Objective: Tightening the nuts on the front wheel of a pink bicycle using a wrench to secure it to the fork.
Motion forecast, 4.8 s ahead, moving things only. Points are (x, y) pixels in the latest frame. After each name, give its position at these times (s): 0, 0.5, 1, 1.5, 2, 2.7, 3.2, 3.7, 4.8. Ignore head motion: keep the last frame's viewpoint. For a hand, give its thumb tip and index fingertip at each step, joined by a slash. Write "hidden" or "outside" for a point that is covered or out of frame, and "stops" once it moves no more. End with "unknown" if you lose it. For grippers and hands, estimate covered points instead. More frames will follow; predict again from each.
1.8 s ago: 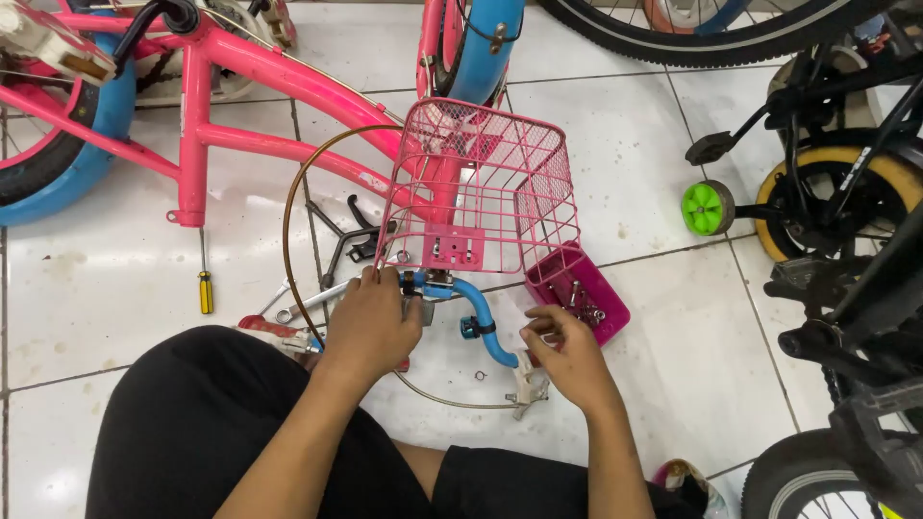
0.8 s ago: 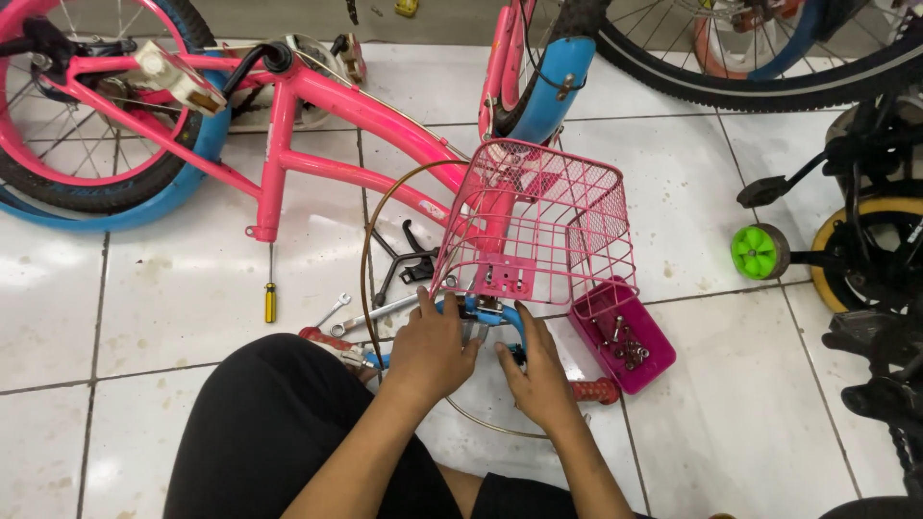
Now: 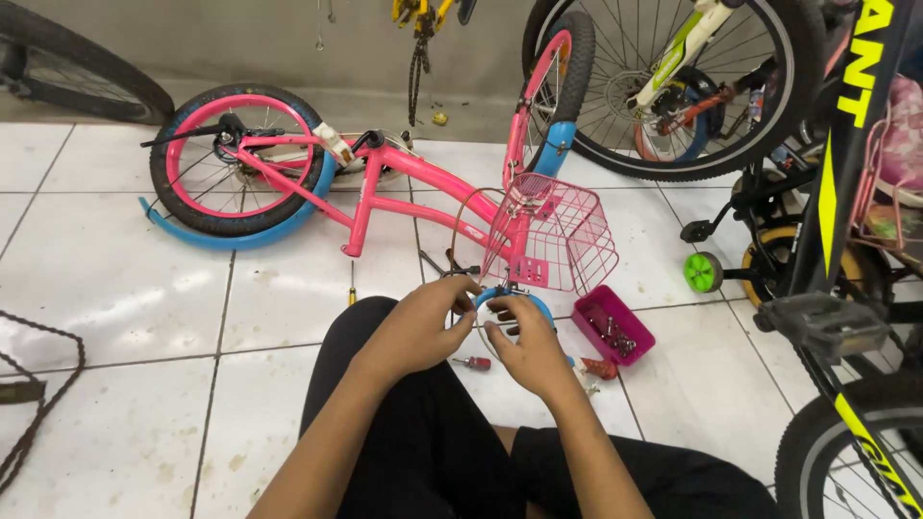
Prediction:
pink children's bicycle: (440, 180) (440, 180) (440, 180) (440, 180) (440, 180) (440, 180) (440, 180) (440, 192) (441, 203)
left hand: (476, 316)/(481, 290) (417, 362)/(420, 324) (409, 309)/(410, 284) (436, 314)/(440, 288) (450, 340)/(446, 349) (439, 359)/(434, 364) (436, 239)/(446, 220) (355, 245)/(322, 261) (358, 261)/(341, 258)
right hand: (484, 324)/(487, 304) (423, 301)/(434, 280) (458, 284)/(464, 271) (441, 275)/(436, 269) (446, 290)/(438, 285) (452, 297)/(441, 302) (561, 138)/(594, 151) (538, 143)/(560, 135) (556, 173)/(571, 166)

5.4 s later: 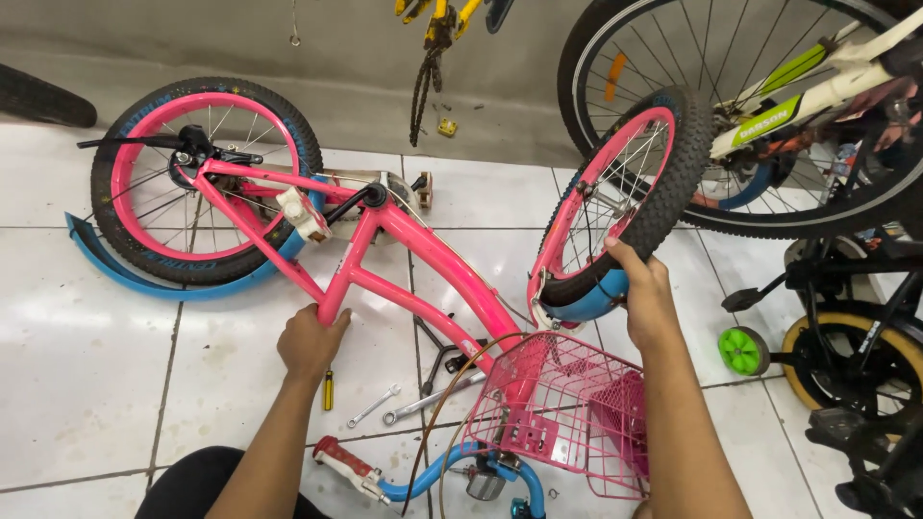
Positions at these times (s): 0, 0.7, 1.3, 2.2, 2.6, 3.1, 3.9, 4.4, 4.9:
pink children's bicycle: (447, 262) (456, 258) (465, 262) (473, 292) (478, 310) (458, 327) (375, 378) (361, 420) (364, 346)
left hand: (346, 313)/(329, 320) (345, 296)/(337, 304) (342, 316)/(325, 284) (364, 458)/(361, 434) (476, 423)/(465, 354) (410, 449)/(477, 438) outside/(217, 506) outside (442, 457)/(417, 374)
right hand: (605, 243)/(607, 246) (625, 275)/(621, 280) (612, 249)/(627, 257) (612, 267)/(618, 277) (615, 302)/(623, 302) (595, 325)/(599, 333) (442, 429)/(474, 404) (622, 429)/(610, 430) (627, 321)/(650, 302)

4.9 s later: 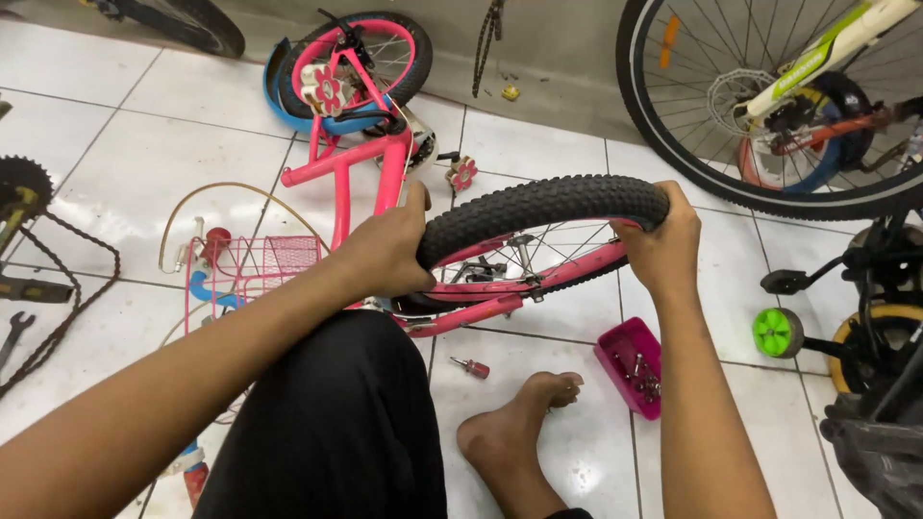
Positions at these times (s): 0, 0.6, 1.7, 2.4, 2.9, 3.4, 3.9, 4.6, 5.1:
pink children's bicycle: (389, 195) (382, 184) (367, 165) (381, 182) (389, 192) (385, 203) stops
long silver ring wrench: hidden hidden hidden (500, 336) (584, 305) (594, 300) (605, 313) (577, 318) (537, 316)
left hand: (431, 280)/(423, 213) (407, 249)/(407, 231) (419, 244)/(421, 234) (424, 259)/(427, 234) (500, 305)/(508, 296) (496, 311)/(495, 289) (523, 306)/(510, 278) (528, 295)/(509, 282) (518, 295)/(512, 282)
right hand: (620, 224)/(641, 204) (606, 229)/(627, 205) (501, 308)/(493, 294) (526, 361)/(518, 344) (584, 326)/(579, 344) (613, 321)/(604, 330) (602, 320)/(586, 321) (574, 327)/(556, 321) (536, 321)/(525, 329)

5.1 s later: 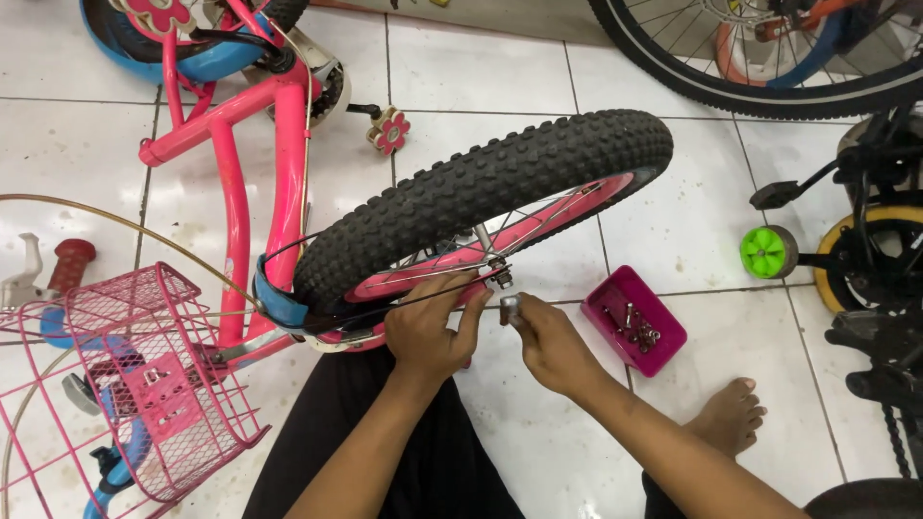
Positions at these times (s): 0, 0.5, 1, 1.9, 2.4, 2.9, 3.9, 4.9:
long silver ring wrench: (515, 313) (530, 305) (519, 304) (607, 319) (564, 343) (585, 301) (535, 304) (560, 400)
left hand: (488, 295)/(479, 278) (480, 291)/(479, 278) (473, 294)/(479, 278) (523, 331)/(522, 355) (513, 344)/(515, 363) (489, 306)/(480, 302) (499, 300)/(468, 307) (479, 287)/(472, 294)
right hand: (514, 313)/(502, 323) (504, 295)/(514, 285) (503, 294)/(498, 299) (667, 259)/(595, 272) (529, 361)/(512, 343) (545, 309)/(536, 307) (512, 300)/(507, 302) (507, 308)/(511, 314)

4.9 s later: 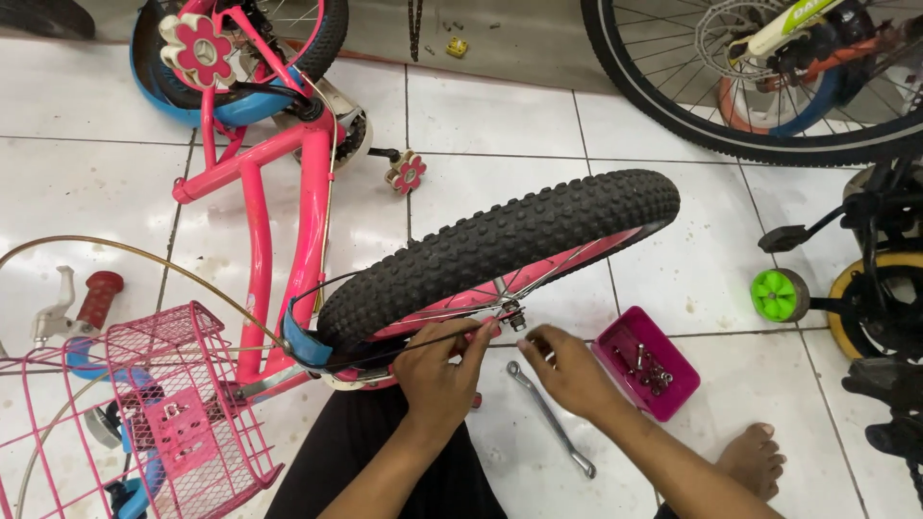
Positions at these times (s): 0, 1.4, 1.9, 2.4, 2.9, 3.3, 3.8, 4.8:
pink children's bicycle: (310, 242) (304, 217) (310, 217) (315, 227) (319, 229) (316, 228) (311, 236) (313, 235)
dark Y-shaped socket wrench: hidden (413, 242) (484, 286) (550, 327) (565, 335) (612, 383) (572, 382) (568, 372)
black brake lever: hidden hidden hidden (552, 306) (557, 310) (562, 322) stops
left hand: (492, 321)/(485, 328) (493, 309)/(479, 322) (492, 313)/(482, 321) (486, 317)/(486, 315) (502, 326)/(492, 297) (509, 328)/(479, 310) (517, 334)/(482, 303) (504, 313)/(492, 323)
right hand: (517, 342)/(522, 347) (450, 326)/(455, 297) (476, 305)/(485, 323) (521, 345)/(536, 322) (561, 318)/(569, 330) (591, 390)/(579, 362) (549, 372)/(542, 346) (577, 383)/(547, 333)

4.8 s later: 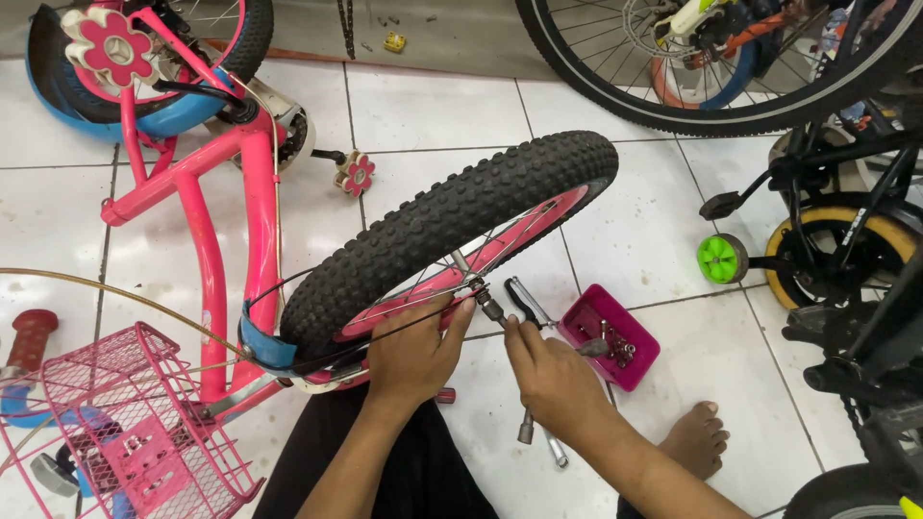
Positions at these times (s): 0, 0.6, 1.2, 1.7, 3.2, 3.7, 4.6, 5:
dark Y-shaped socket wrench: (537, 353) (535, 367) (529, 360) (527, 358) (566, 341) (523, 321) stops
right hand: (546, 363)/(512, 317) (516, 363)/(507, 342) (510, 353)/(506, 337) (504, 351)/(499, 339) (540, 323)/(548, 332) (490, 307)/(498, 302) (478, 305)/(499, 289) (483, 304)/(500, 295)

